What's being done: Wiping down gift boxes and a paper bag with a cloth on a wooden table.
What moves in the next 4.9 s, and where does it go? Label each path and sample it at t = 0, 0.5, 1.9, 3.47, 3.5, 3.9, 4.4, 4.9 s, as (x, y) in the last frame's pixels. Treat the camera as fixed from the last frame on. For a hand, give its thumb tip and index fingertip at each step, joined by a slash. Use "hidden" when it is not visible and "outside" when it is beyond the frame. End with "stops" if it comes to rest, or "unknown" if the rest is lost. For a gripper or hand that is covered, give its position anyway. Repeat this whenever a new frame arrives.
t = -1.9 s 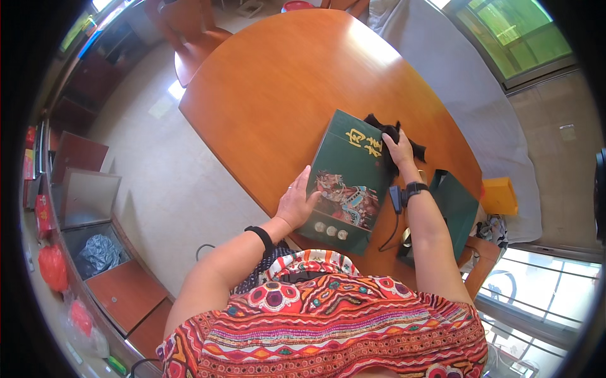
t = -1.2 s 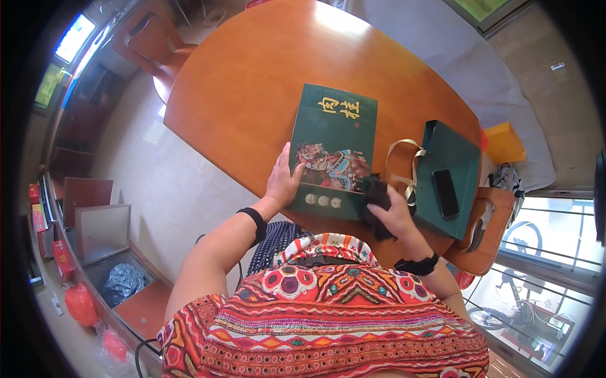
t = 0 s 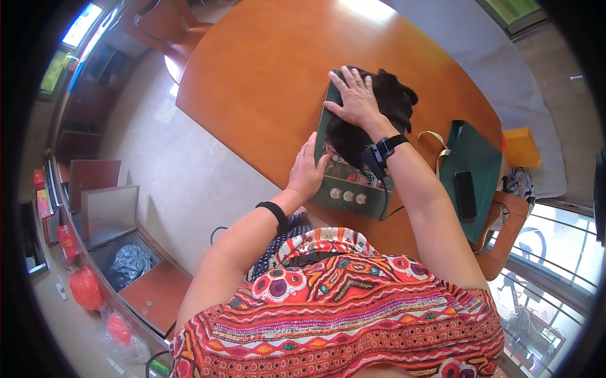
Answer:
green gift box with horse picture: (350, 175) (352, 144) (373, 113) (354, 124) (358, 124) (390, 122) (442, 58) (432, 126)
dark cleaning cloth: (374, 115) (377, 125) (367, 143) (391, 105) (392, 105) (413, 115) (455, 96) (420, 59)
left hand: (328, 155)/(313, 130) (331, 147)/(318, 126) (326, 131)/(318, 113) (314, 138)/(308, 136) (316, 138)/(311, 136) (375, 137)/(358, 111) (421, 132)/(405, 104) (430, 160)/(412, 120)
right hand: (328, 99)/(338, 69) (350, 159)/(345, 132) (356, 181)/(345, 145) (384, 136)/(393, 110) (383, 135)/(393, 109) (409, 139)/(418, 128) (453, 131)/(450, 104) (413, 74)/(413, 58)

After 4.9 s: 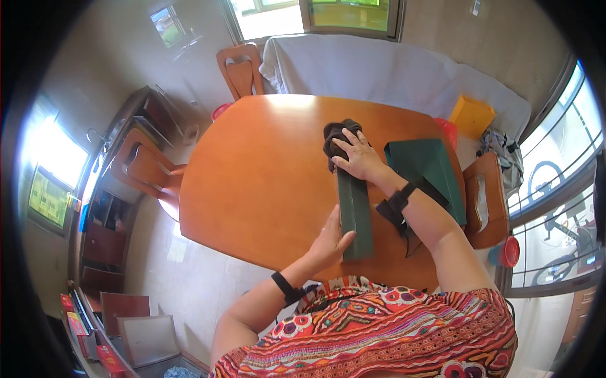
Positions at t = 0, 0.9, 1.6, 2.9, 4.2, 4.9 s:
green gift box with horse picture: (353, 203) (339, 229) (331, 179) (281, 195) (323, 195) (315, 201)
dark cleaning cloth: (340, 139) (336, 161) (341, 148) (280, 266) (294, 230) (289, 255)
left hand: (353, 233)/(338, 202) (344, 183)/(340, 159) (338, 125)/(342, 133) (295, 265)/(301, 255) (302, 239)/(300, 223) (294, 258)/(289, 242)
right hand: (334, 159)/(336, 138) (331, 240)/(327, 210) (326, 229)/(327, 198) (274, 235)/(277, 202) (324, 206)/(296, 186) (323, 198)/(290, 181)

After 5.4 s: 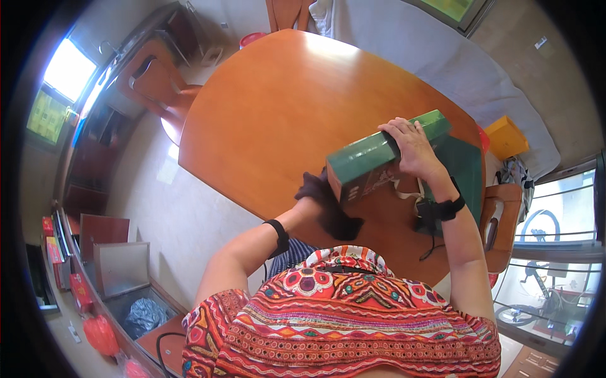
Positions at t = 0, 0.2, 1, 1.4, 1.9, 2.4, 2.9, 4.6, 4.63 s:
green gift box with horse picture: (381, 156) (351, 151) (353, 182) (363, 178) (366, 169) (365, 165) (384, 125) (365, 122) (366, 123)
dark cleaning cloth: (327, 203) (282, 179) (279, 168) (295, 163) (300, 164) (326, 178) (384, 199) (307, 168) (307, 168)
black smartphone: (473, 217) (473, 217) (473, 217) (473, 217) (473, 217) (473, 217) (473, 217) (423, 250) (424, 252)
left hand: (331, 189)/(332, 177) (284, 147)/(286, 137) (295, 163)/(303, 148) (311, 156)/(315, 143) (304, 133)/(315, 136) (329, 167)/(338, 173) (389, 195)/(394, 197) (367, 154)/(352, 153) (368, 154)/(353, 153)
right hand: (397, 158)/(383, 125) (352, 138)/(353, 105) (358, 156)/(369, 153) (401, 210)/(422, 189) (393, 220)/(407, 202) (390, 223)/(392, 210) (388, 190)/(393, 173) (430, 263)/(447, 242) (430, 264)/(448, 244)

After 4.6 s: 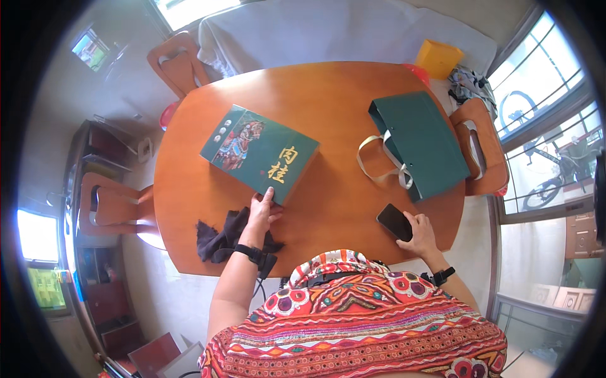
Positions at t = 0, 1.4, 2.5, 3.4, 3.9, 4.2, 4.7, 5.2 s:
green gift box with horse picture: (259, 153) (246, 159) stops
dark cleaning cloth: (228, 238) (228, 238) (228, 238) (226, 247) (336, 235) (367, 224) (361, 198) (275, 207)
green paper bag with ribbon handles: (419, 144) (410, 126) (328, 143) (297, 169) (297, 169) (299, 157) (288, 184) (289, 198)
black smartphone: (396, 222) (397, 236) stops
left hand: (270, 186)/(264, 190) (268, 187)/(260, 189) (262, 213)/(257, 210) (243, 247)/(226, 230) (330, 243)/(335, 213) (339, 219)/(336, 188) (264, 237)/(261, 229) (270, 254)/(274, 256)
right hand: (399, 239)/(405, 209) (409, 126)/(408, 125) (372, 199)/(371, 174) (357, 242)/(356, 225) (330, 251)/(316, 221) (382, 219)/(375, 183) (364, 194)/(357, 180) (288, 207)/(277, 198)

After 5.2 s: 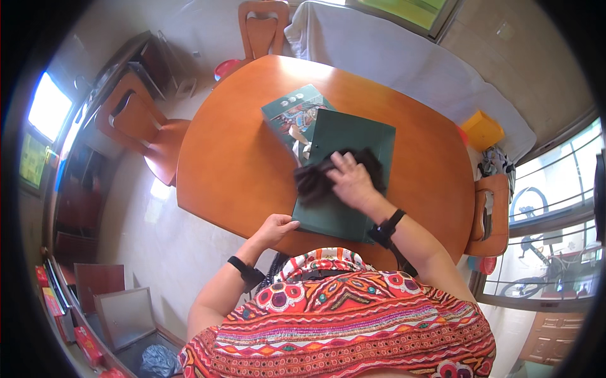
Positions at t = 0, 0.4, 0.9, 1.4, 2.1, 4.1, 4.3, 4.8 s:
dark cleaning cloth: (333, 175) (332, 183) (338, 132) (317, 229) (364, 192) (331, 187) (356, 175) (385, 206)
green paper bag with ribbon handles: (345, 175) (340, 181) (344, 193) (350, 171) (343, 184) (272, 159) (280, 166) (304, 205)
left hand: (297, 220)/(298, 224) (291, 223)/(293, 223) (294, 229)/(295, 230) (292, 225)/(295, 226) (289, 222)/(290, 223) (325, 214)/(323, 180) (310, 211)/(308, 175) (280, 231)/(301, 182)
right hand: (337, 183)/(330, 170) (332, 205)/(321, 188) (355, 133)/(347, 118) (338, 244)/(319, 234) (379, 212)/(372, 194) (351, 180)/(340, 153) (375, 160)/(369, 133) (408, 178)/(411, 146)

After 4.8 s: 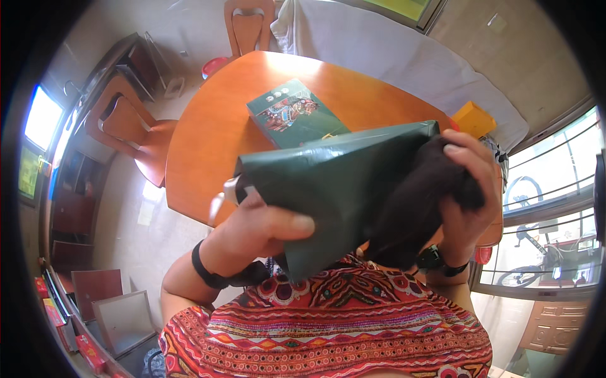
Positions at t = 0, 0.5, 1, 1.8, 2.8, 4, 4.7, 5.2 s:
dark cleaning cloth: (426, 200) (370, 136) (359, 199) (346, 168) (414, 166) (384, 184) (401, 201) (389, 191)
green paper bag with ribbon handles: (341, 189) (321, 146) (339, 175) (362, 176) (357, 188) (345, 208) (345, 205) (349, 215)
left hand: (309, 215)/(334, 163) (261, 112)/(291, 111) (276, 182)/(290, 186) (322, 195)/(304, 167) (306, 208)/(297, 177) (298, 210)/(290, 181) (295, 214)/(287, 188) (306, 222)/(301, 197)
right hand: (441, 177)/(453, 146) (384, 126)/(389, 103) (355, 216)/(346, 199) (342, 182)/(344, 158) (424, 154)/(425, 139) (400, 175)/(395, 166) (411, 225)/(410, 207) (371, 208)/(366, 196)

